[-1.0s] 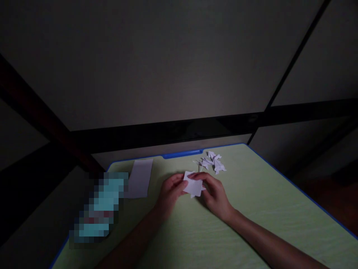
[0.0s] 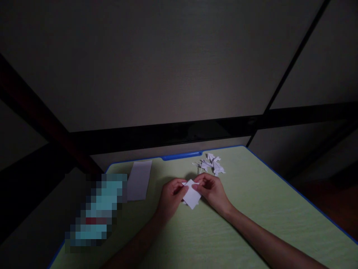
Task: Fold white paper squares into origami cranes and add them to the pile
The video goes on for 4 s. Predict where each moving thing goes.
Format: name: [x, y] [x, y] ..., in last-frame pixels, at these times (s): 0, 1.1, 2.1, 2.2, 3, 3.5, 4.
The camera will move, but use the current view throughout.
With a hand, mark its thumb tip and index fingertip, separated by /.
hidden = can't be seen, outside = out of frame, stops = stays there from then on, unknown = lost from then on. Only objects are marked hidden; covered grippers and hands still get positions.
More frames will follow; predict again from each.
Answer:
partly folded white origami paper: [191, 195] [189, 186] [189, 187] [189, 187] [189, 186] [188, 191] [187, 194]
left hand: [190, 188]/[188, 185] [192, 190]/[188, 177] [187, 190]/[184, 179] [187, 191]/[185, 179] [189, 192]/[184, 178] [187, 194]/[185, 182] [183, 197]/[185, 182]
right hand: [191, 186]/[195, 184] [192, 186]/[194, 176] [193, 188]/[191, 180] [193, 187]/[191, 180] [193, 190]/[190, 178] [193, 189]/[189, 185] [193, 193]/[184, 185]

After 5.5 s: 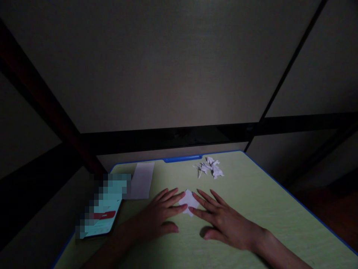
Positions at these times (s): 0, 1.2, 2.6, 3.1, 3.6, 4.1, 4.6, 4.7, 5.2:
left hand: [179, 234]/[190, 207] [179, 241]/[190, 211] [179, 225]/[186, 218] [180, 224]/[189, 218] [181, 223]/[190, 218] [180, 219]/[186, 221] [179, 218]/[185, 222] [178, 218]/[184, 222] [176, 217]/[185, 217]
right hand: [205, 241]/[190, 211] [208, 243]/[192, 217] [206, 224]/[196, 218] [207, 227]/[195, 217] [206, 226]/[195, 217] [206, 225]/[196, 219] [208, 222]/[198, 221] [208, 222]/[199, 220] [209, 222]/[199, 218]

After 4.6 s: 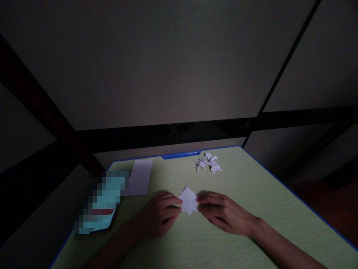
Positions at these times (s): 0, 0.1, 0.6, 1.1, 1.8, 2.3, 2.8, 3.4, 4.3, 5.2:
left hand: [177, 212]/[183, 216] [177, 212]/[183, 216] [174, 211]/[183, 211] [177, 217]/[183, 216] [179, 220]/[182, 222] [177, 220]/[183, 220] [183, 215]/[187, 213] [189, 221]/[187, 215] [186, 208]/[186, 213] [184, 210]/[184, 215]
right hand: [206, 215]/[197, 214] [206, 215]/[197, 213] [207, 215]/[198, 211] [204, 222]/[198, 216] [204, 221]/[197, 217] [204, 221]/[198, 216] [194, 222]/[195, 215] [192, 220]/[191, 216] [192, 209]/[190, 214] [193, 210]/[194, 214]

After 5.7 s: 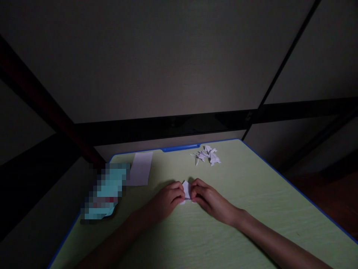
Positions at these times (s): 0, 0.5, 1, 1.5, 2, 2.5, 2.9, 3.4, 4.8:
left hand: [183, 198]/[184, 207] [183, 207]/[185, 205] [185, 198]/[186, 205] [184, 198]/[186, 203] [185, 195]/[185, 201] [184, 196]/[185, 199] [187, 196]/[189, 199] [180, 207]/[191, 201] [181, 212]/[189, 207]
right hand: [192, 198]/[192, 204] [191, 199]/[192, 204] [191, 198]/[193, 204] [190, 195]/[190, 202] [190, 195]/[190, 199] [191, 197]/[190, 200] [189, 200]/[191, 199] [188, 199]/[193, 199] [187, 201]/[194, 197]

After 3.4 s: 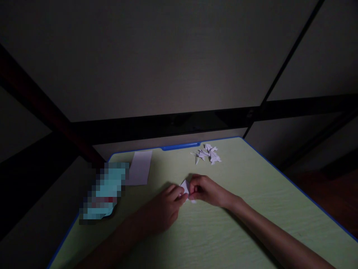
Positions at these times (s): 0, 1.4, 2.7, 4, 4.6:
left hand: [179, 207]/[191, 200] [181, 213]/[189, 207] [180, 208]/[184, 210] stops

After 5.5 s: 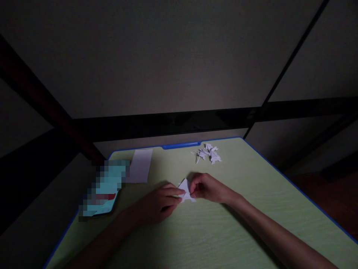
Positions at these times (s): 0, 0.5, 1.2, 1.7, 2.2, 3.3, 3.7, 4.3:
right hand: [191, 198]/[192, 198] [189, 199]/[193, 196] [191, 201]/[193, 197] [190, 199]/[193, 195] [191, 199]/[192, 198] [202, 203]/[193, 207] [202, 203]/[194, 207] [202, 203]/[197, 210]

